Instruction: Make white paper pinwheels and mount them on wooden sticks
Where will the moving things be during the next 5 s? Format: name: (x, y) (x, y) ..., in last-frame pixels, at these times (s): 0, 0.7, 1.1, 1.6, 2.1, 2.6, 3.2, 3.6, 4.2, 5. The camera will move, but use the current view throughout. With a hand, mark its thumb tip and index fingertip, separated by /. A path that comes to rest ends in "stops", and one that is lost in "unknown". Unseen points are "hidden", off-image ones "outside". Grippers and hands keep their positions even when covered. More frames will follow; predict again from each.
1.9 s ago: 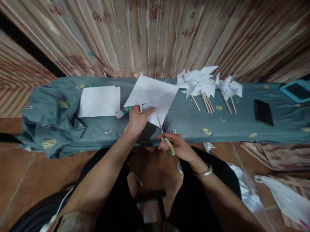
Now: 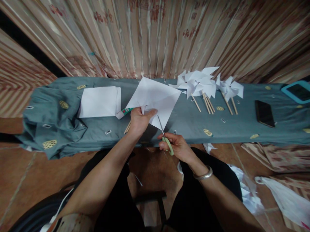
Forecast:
square white paper sheet: (154, 102) (154, 101) (156, 103) (157, 104) (157, 106) (158, 107) (158, 107) (153, 106) (163, 123) (165, 109)
green-handled scissors: (164, 137) (164, 135) (166, 135) (165, 134) (166, 135) (166, 134) (166, 135) (164, 137) (194, 120) (192, 115)
left hand: (157, 110)/(154, 108) (155, 111)/(152, 110) (157, 112)/(154, 110) (157, 115)/(154, 113) (158, 116)/(155, 113) (159, 117)/(155, 112) (159, 118)/(155, 112) (155, 115)/(151, 110) (156, 128)/(156, 123) (172, 121)/(166, 118)
right hand: (157, 146)/(157, 142) (157, 144)/(158, 141) (158, 144)/(159, 141) (157, 143)/(158, 140) (157, 142)/(158, 139) (158, 143)/(161, 142) (157, 142)/(160, 141) (157, 145)/(157, 141) (186, 124)/(184, 119) (179, 116)/(182, 116)

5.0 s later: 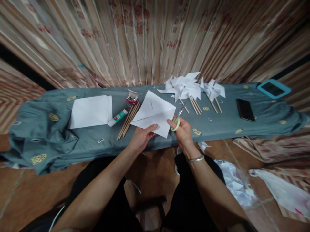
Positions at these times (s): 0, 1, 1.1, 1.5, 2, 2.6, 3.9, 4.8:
square white paper sheet: (154, 114) (142, 103) (142, 103) (142, 104) (141, 103) (143, 106) (147, 110) (148, 113)
green-handled scissors: (178, 117) (158, 138) stops
left hand: (160, 125)/(155, 122) (146, 118)/(141, 109) (147, 118)/(141, 109) (147, 119)/(141, 110) (146, 118)/(141, 112) (147, 119)/(141, 110) (151, 123)/(144, 114) (152, 125)/(146, 115)
right hand: (167, 119)/(171, 119) (154, 143)/(152, 145) (154, 143)/(152, 145) (154, 143)/(152, 145) (152, 148)/(152, 144) (151, 147)/(152, 144) stops

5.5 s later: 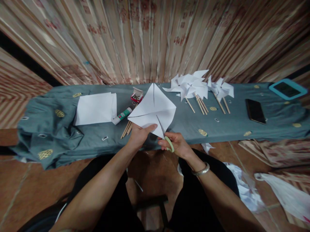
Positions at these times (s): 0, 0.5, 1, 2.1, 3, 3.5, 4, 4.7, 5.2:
square white paper sheet: (154, 111) (147, 109) (162, 125) (151, 110) (147, 107) (146, 107) (146, 107) (151, 110) (153, 112)
green-handled scissors: (165, 136) (171, 145) (190, 124) (175, 123) (166, 140) stops
left hand: (158, 124)/(152, 116) (148, 119)/(144, 113) (157, 132)/(156, 126) (155, 120)/(148, 107) (152, 118)/(145, 107) (151, 117)/(143, 105) (151, 118)/(143, 106) (154, 121)/(147, 110) (155, 123)/(148, 111)
right hand: (157, 146)/(161, 143) (167, 155)/(168, 154) (183, 126)/(181, 126) (167, 125)/(167, 127) (163, 146)/(160, 147) (161, 147)/(161, 147) stops

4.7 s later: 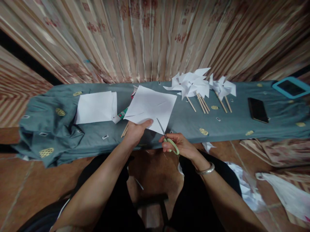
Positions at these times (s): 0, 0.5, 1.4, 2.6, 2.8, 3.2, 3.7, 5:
square white paper sheet: (151, 109) (153, 111) (154, 112) (155, 113) (154, 113) (152, 113) (155, 118) (158, 124)
green-handled scissors: (166, 138) (166, 137) (167, 136) (167, 136) (167, 136) (167, 140) (194, 127) (176, 129)
left hand: (154, 120)/(147, 108) (155, 122)/(148, 110) (157, 123)/(148, 111) (157, 124)/(148, 112) (157, 124)/(148, 112) (155, 123)/(148, 112) (157, 125)/(152, 115) (179, 127)/(176, 127)
right hand: (159, 147)/(162, 146) (160, 147)/(162, 145) (161, 143)/(160, 144) (159, 142)/(159, 142) (159, 143)/(160, 143) (159, 147)/(160, 146) (188, 134)/(192, 127) (177, 137)/(175, 123)

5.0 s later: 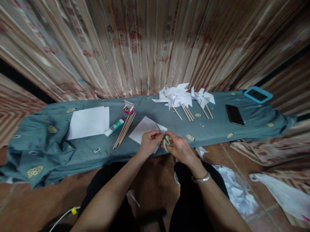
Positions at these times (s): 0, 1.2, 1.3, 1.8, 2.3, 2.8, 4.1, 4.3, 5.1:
green-handled scissors: (164, 137) (182, 126) stops
green and white glue stick: (114, 128) (114, 128) (114, 128) (113, 129) (124, 128) (146, 131) (157, 126) (156, 126) (152, 127)
white glue stick cap: (108, 133) (108, 133) (108, 133) (113, 133) (117, 134) (138, 137) (116, 131) stops
left hand: (166, 135)/(164, 136) (149, 148)/(151, 138) (150, 151)/(152, 140) (114, 134)/(112, 126) (123, 133)/(123, 129) (143, 139)/(142, 134) (151, 149)/(153, 137) stops
right hand: (165, 145)/(164, 132) (185, 130)/(186, 126) (182, 129)/(184, 126) (181, 128)/(182, 126) (161, 125)/(162, 123) (149, 129)/(149, 128) (153, 128)/(158, 126) (152, 129)/(156, 127) (148, 130)/(153, 129)

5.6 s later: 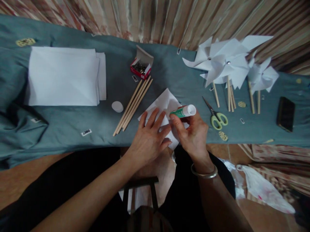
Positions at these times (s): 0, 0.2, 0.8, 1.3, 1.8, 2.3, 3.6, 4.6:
green and white glue stick: (182, 113) (181, 112) (179, 114) (181, 116) (183, 116) (185, 116) (197, 113) (189, 138)
white glue stick cap: (117, 107) (117, 107) (117, 107) (117, 107) (117, 107) (117, 107) (116, 108) (166, 139)
left hand: (170, 141)/(172, 126) (169, 141)/(172, 126) (169, 141)/(171, 127) (168, 140)/(171, 127) (169, 142)/(171, 126) (169, 141)/(173, 125) (121, 112)/(123, 99) (169, 145)/(164, 125)
right hand: (171, 115)/(176, 113) (170, 116)/(175, 113) (168, 118)/(174, 116) (170, 119)/(175, 117) (172, 120)/(176, 117) (173, 120)/(178, 117) (205, 110)/(193, 111) (200, 145)/(193, 132)

